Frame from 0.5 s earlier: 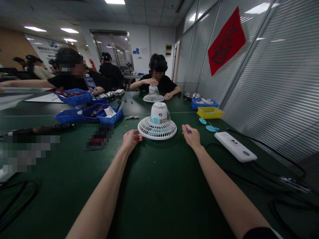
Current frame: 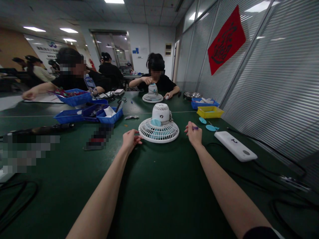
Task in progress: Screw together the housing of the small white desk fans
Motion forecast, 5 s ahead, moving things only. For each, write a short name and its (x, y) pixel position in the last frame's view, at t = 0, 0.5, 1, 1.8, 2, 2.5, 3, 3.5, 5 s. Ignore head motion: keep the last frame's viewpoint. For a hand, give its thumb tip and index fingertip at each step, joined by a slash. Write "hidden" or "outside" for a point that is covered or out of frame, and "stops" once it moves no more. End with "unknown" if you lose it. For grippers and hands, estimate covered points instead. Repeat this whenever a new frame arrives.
small white desk fan with blue blades: (159, 125) (163, 130) (167, 137) (167, 138) (168, 138) (167, 138) (167, 138) (167, 147) (168, 150)
purple-handled screwdriver: (194, 128) (197, 128) (197, 126) (197, 127) (197, 127) (197, 127) (193, 128) (195, 127) (179, 123)
left hand: (138, 132)/(139, 130) (138, 132)/(139, 130) (141, 133)/(143, 136) (138, 132)/(144, 136) (145, 130)/(150, 131) (146, 130)/(150, 131) (148, 130)/(153, 132) (143, 128)/(148, 136) (155, 117)/(166, 124)
right hand: (190, 120)/(186, 130) (192, 119)/(188, 129) (192, 119)/(188, 129) (192, 119)/(188, 129) (192, 119)/(188, 129) (192, 119)/(188, 129) (185, 121)/(183, 128) (186, 119)/(188, 130) (167, 123)/(170, 125)

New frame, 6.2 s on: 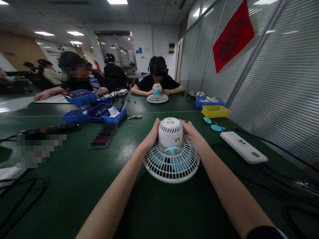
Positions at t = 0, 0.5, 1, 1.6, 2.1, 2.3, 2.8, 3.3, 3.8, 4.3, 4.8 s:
purple-handled screwdriver: (186, 121) (189, 119) (182, 121) (169, 117) (170, 115) (173, 115) (183, 118) (184, 120) (181, 118) (183, 121) (185, 124)
left hand: (159, 117)/(172, 125) (160, 116)/(171, 125) (159, 116)/(171, 124) (159, 115)/(170, 123) (162, 115)/(172, 125) (163, 116)/(171, 125) (162, 116)/(169, 127) (162, 116)/(170, 127) (162, 117)/(169, 127) (156, 131)/(157, 134) (157, 134)/(155, 138)
right hand: (174, 119)/(178, 125) (182, 116)/(183, 115) (172, 121)/(170, 121) (169, 126)/(164, 122) (169, 126)/(165, 122) (170, 124)/(167, 120) (179, 124)/(176, 122) (179, 124)/(181, 127) (175, 126)/(174, 127) (180, 131)/(179, 132) (182, 132)/(179, 132)

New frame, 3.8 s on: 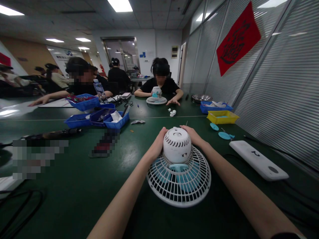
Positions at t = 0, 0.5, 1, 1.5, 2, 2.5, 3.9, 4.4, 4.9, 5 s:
purple-handled screwdriver: (186, 125) (188, 128) (190, 132) (192, 135) (201, 118) (194, 113) (194, 130) (205, 112) (198, 110) (199, 108)
left hand: (167, 125)/(175, 136) (160, 140)/(161, 142) (161, 142)/(159, 146) (158, 131)/(162, 130) (168, 136)/(167, 132) (176, 139)/(168, 131) stops
right hand: (180, 133)/(179, 134) (186, 139)/(184, 140) (187, 140)/(185, 140) (193, 139)/(188, 140) (189, 115)/(193, 120) (181, 111)/(177, 116) (196, 134)/(191, 136) (191, 108)/(186, 113) (184, 108)/(181, 116) (184, 108)/(183, 116)

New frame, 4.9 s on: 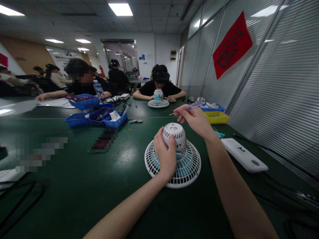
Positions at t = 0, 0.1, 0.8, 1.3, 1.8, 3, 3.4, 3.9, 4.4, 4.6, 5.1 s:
purple-handled screwdriver: (187, 108) (188, 107) (184, 106) (182, 105) stops
right hand: (175, 106)/(173, 114) (176, 106)/(175, 113) (176, 111)/(177, 117) stops

